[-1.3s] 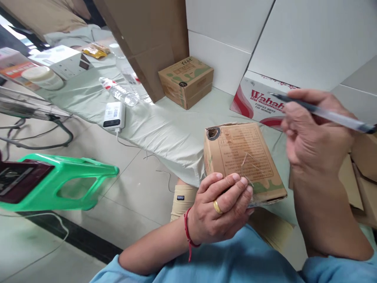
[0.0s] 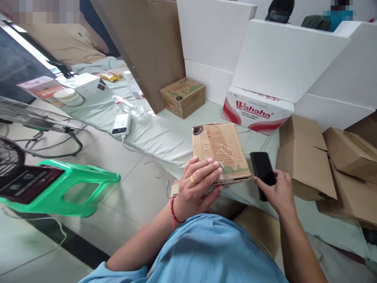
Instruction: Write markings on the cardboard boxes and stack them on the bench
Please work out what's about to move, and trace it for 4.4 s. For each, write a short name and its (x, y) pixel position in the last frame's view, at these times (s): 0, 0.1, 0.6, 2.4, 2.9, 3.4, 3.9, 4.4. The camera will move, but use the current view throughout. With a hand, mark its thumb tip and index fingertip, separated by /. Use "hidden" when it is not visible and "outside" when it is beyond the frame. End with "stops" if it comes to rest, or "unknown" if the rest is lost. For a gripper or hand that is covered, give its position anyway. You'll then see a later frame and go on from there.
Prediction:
brown coconut-print cardboard box: (220, 153) (221, 151) (228, 136) outside (316, 120) stops
coconut-print box with handwritten number: (183, 97) (183, 97) (183, 97) (183, 97) (183, 97) (185, 94) (188, 114) (198, 131)
black smartphone: (263, 173) (275, 160) (208, 148) (255, 177) stops
left hand: (220, 184)/(224, 171) (221, 184)/(223, 171) (215, 185)/(219, 181) (329, 204)/(343, 153) (243, 145)/(241, 130) (186, 102)/(171, 91) (172, 130)/(176, 113) unknown
right hand: (254, 176)/(269, 171) (259, 170)/(280, 160) (196, 164)/(222, 139) unknown

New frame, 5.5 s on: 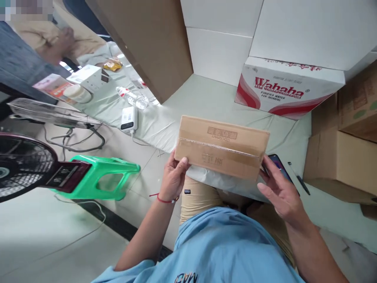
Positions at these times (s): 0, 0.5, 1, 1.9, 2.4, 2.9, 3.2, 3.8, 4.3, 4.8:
coconut-print box with handwritten number: (222, 147) (235, 152) (224, 144) (229, 138) (241, 147) (241, 140) (226, 143) (228, 139) (212, 137) (234, 143)
right hand: (259, 183)/(262, 156) (243, 189)/(239, 173) (245, 168)/(250, 149) (254, 165)/(255, 154) (279, 162)/(284, 147) (287, 164)/(288, 149) (260, 161)/(262, 145) (264, 158)/(262, 151) (253, 182)/(245, 163) (297, 169)/(294, 161)

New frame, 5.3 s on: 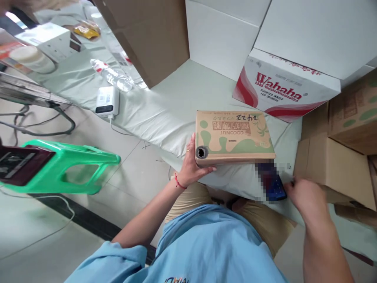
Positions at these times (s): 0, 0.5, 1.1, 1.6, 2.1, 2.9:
pen with black tip: (292, 182) (274, 170) (234, 142) (234, 145) (228, 143) (225, 145)

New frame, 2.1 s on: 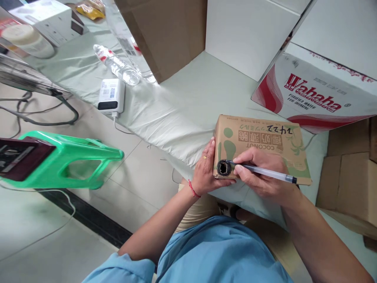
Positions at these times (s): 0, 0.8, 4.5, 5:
coconut-print box with handwritten number: (261, 149) (261, 149) hidden (241, 143)
pen with black tip: (264, 171) (259, 174) hidden (318, 216)
black smartphone: (298, 210) (298, 210) (288, 199) (286, 196)
right hand: (237, 167)/(235, 166) (233, 176)/(230, 176) (277, 205)/(298, 204) (277, 202)/(294, 195)

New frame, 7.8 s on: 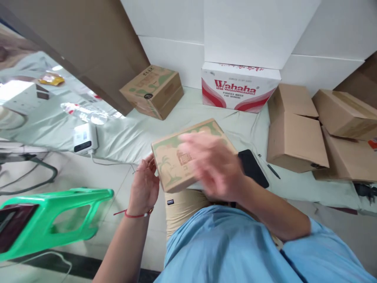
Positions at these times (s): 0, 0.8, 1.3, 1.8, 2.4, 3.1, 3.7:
brown coconut-print cardboard box: (190, 155) (194, 150) (210, 152) (219, 158) (227, 168) (212, 144) (206, 138)
left hand: (144, 160)/(159, 153) (164, 173)/(165, 157) (165, 170)/(180, 168) (150, 184)/(162, 163) (216, 199)/(240, 194) (184, 164)/(178, 156) (167, 169)/(173, 160)
right hand: (195, 166)/(175, 152) (235, 188)/(239, 162) (234, 202)/(224, 191) (247, 166)/(244, 150) (264, 159)/(257, 156) (249, 166)/(246, 155) (245, 163)/(244, 152)

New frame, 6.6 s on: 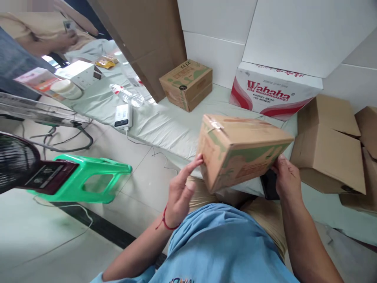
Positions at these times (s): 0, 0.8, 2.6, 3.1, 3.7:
brown coconut-print cardboard box: (242, 151) (217, 143) (242, 126) stops
pen with black tip: hidden (299, 177) (366, 185) (347, 139) (330, 140)
left hand: (193, 181)/(203, 161) (181, 154)/(185, 150) (251, 160)/(262, 151) (252, 160)/(258, 153) (249, 157)/(256, 153)
right hand: (281, 155)/(269, 157) (258, 175)/(254, 155) (339, 184)/(346, 189) (298, 146)/(296, 143) (284, 142)/(279, 147)

